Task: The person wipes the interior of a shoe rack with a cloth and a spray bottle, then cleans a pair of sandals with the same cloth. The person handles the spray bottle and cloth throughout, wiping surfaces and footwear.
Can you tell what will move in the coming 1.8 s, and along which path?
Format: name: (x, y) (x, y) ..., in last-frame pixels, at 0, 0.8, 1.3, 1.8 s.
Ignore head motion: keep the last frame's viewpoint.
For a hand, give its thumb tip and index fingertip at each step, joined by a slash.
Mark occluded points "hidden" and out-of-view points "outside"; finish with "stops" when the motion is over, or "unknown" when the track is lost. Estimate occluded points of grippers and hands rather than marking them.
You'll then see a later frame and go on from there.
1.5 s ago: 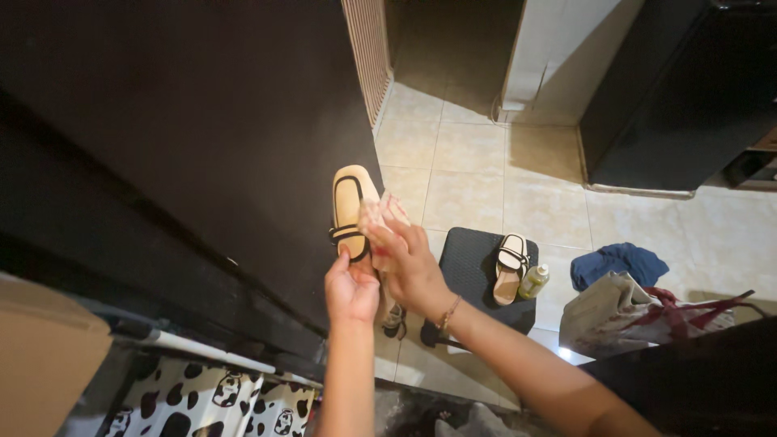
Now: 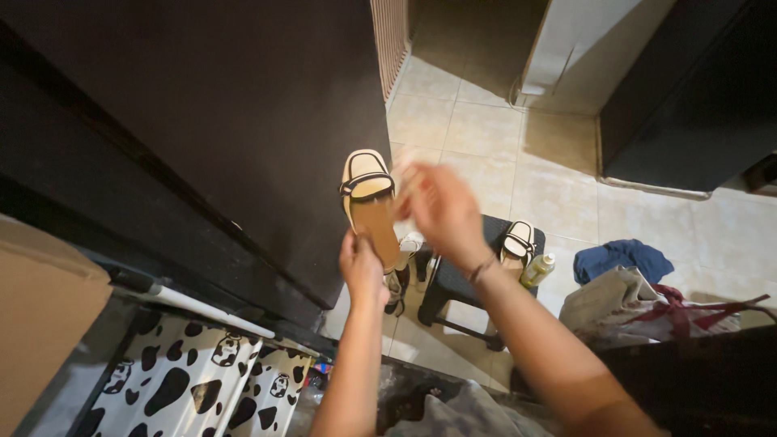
small pale cloth: (404, 200) (390, 229) (387, 215) (393, 215)
left hand: (361, 229)/(367, 220) (340, 230)/(365, 217) (346, 218)/(366, 212) (341, 229)/(367, 226)
right hand: (408, 201)/(409, 180) (398, 245)/(385, 223) (391, 233)/(391, 215) (391, 253)/(374, 229)

